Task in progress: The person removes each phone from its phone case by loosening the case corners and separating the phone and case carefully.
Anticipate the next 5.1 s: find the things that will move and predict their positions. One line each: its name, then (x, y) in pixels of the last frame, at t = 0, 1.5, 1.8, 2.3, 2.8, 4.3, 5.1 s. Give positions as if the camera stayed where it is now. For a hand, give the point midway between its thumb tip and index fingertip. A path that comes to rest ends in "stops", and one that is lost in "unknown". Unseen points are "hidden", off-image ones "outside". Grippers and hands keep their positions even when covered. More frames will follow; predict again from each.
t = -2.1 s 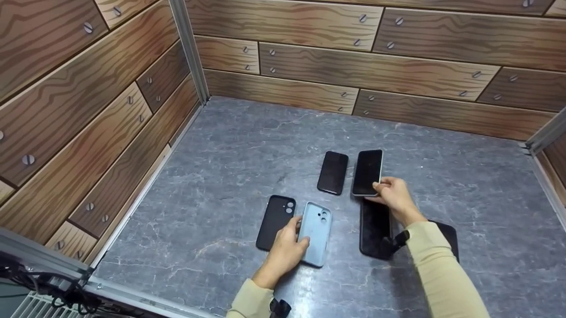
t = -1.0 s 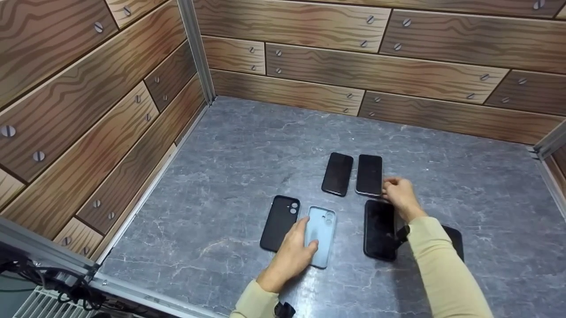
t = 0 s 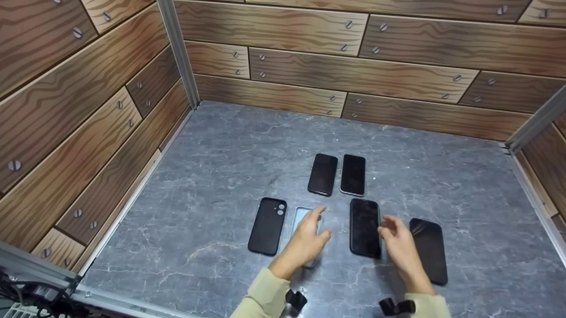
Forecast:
white-edged smartphone: (364, 228) (355, 232) (347, 232) (338, 229) (328, 238) (327, 241) (330, 257)
black phone case: hidden (355, 234) (347, 233) (338, 231) (328, 239) (327, 242) (330, 258)
left hand: (334, 220) (354, 229) (355, 233) (344, 230) (333, 238) (330, 241) (334, 252)
right hand: (389, 223) (380, 237) (370, 235) (361, 242) (349, 257) (347, 262) (365, 244)

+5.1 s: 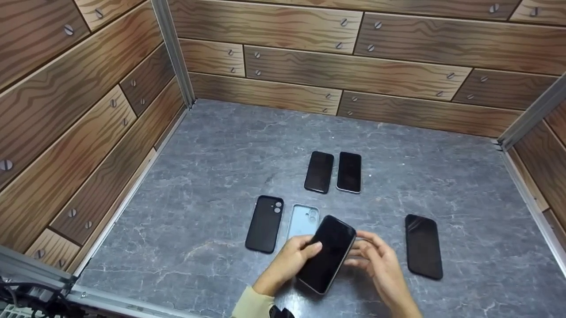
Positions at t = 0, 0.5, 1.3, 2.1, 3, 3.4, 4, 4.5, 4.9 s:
black phone case: (326, 254) (325, 261) (325, 265) (325, 263) (328, 258) (325, 254) (322, 251) (307, 245) (305, 243)
right hand: (361, 240) (356, 244) (358, 249) (359, 244) (352, 247) (351, 247) (347, 249) (346, 249) (340, 255)

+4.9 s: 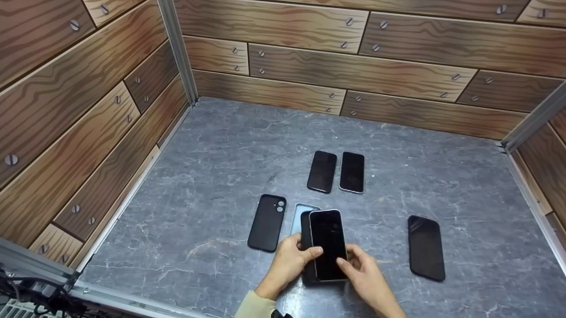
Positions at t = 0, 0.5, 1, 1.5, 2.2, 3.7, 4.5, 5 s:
white-edged smartphone: (329, 245) (333, 246) (343, 241) (358, 231) (385, 197) (380, 182) stops
black phone case: (308, 243) (308, 243) (320, 235) (332, 229) (351, 231) (349, 233) (349, 235) (353, 232)
left hand: (327, 248) (325, 243) (328, 243) (335, 236) (348, 232) (350, 238) (349, 237) (358, 230)
right hand: (342, 255) (346, 255) (356, 253) (369, 244) (395, 210) (394, 191) (404, 189) (416, 202)

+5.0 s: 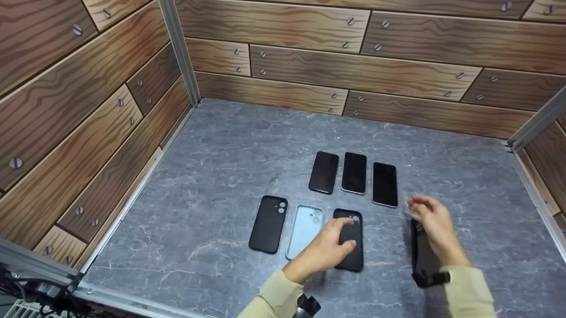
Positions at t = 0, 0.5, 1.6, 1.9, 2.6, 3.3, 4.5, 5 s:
dark purple-edged smartphone: (424, 252) (424, 252) (438, 251) (437, 252) (416, 247) (370, 236) (345, 238) (345, 249)
black phone case: hidden hidden (426, 251) (424, 253) (402, 246) (360, 234) (344, 235) (344, 245)
left hand: (360, 232) (389, 231) (417, 248) (416, 248) (407, 245) (365, 231) (346, 234) (346, 241)
right hand: (419, 203) (449, 229) (444, 246) (441, 247) (420, 240) (375, 251) (360, 259) (362, 254)

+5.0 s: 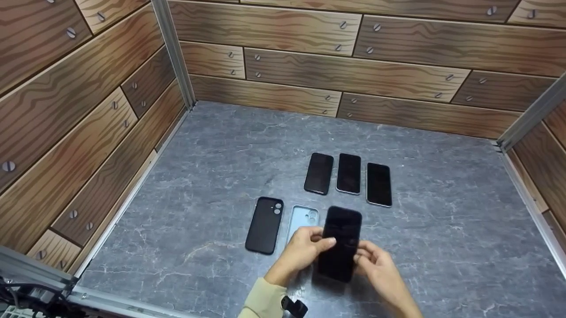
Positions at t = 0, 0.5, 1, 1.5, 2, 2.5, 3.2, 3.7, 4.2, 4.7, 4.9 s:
dark purple-edged smartphone: (340, 244) (339, 257) (339, 260) (340, 260) (339, 258) (337, 249) (336, 241) (337, 240) (336, 239) stops
black phone case: (340, 245) (339, 258) (339, 261) (340, 261) (339, 259) (337, 250) (336, 242) (337, 241) (336, 240) stops
left hand: (342, 240) (343, 252) (342, 253) (341, 254) (341, 252) (341, 246) (338, 238) (338, 236) (338, 234) (335, 231) (336, 237)
right hand: (357, 253) (370, 237) (369, 243) (371, 242) (368, 238) (358, 253) (353, 264) (352, 261) stops

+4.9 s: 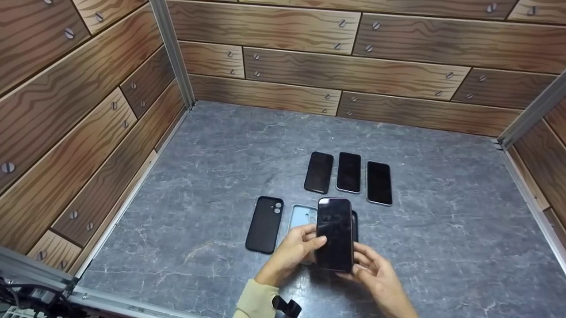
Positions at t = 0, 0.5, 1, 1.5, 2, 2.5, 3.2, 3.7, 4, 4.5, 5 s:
dark purple-edged smartphone: (334, 235) (329, 236) (331, 235) (336, 236) (342, 240) (353, 238) (394, 230) (414, 218) (417, 215) (422, 206) (420, 201)
black phone case: (334, 236) (329, 237) (330, 237) (320, 232) (316, 226) (330, 227) (350, 238) (370, 245) (378, 249) (385, 250) (386, 251)
left hand: (336, 236) (332, 239) (332, 238) (333, 241) (333, 235) (338, 240) (352, 239) (367, 237) (378, 245) (386, 247) (388, 248)
right hand: (354, 257) (359, 247) (357, 244) (357, 245) (353, 246) (363, 245) (405, 237) (425, 225) (431, 222) (437, 212) (436, 207)

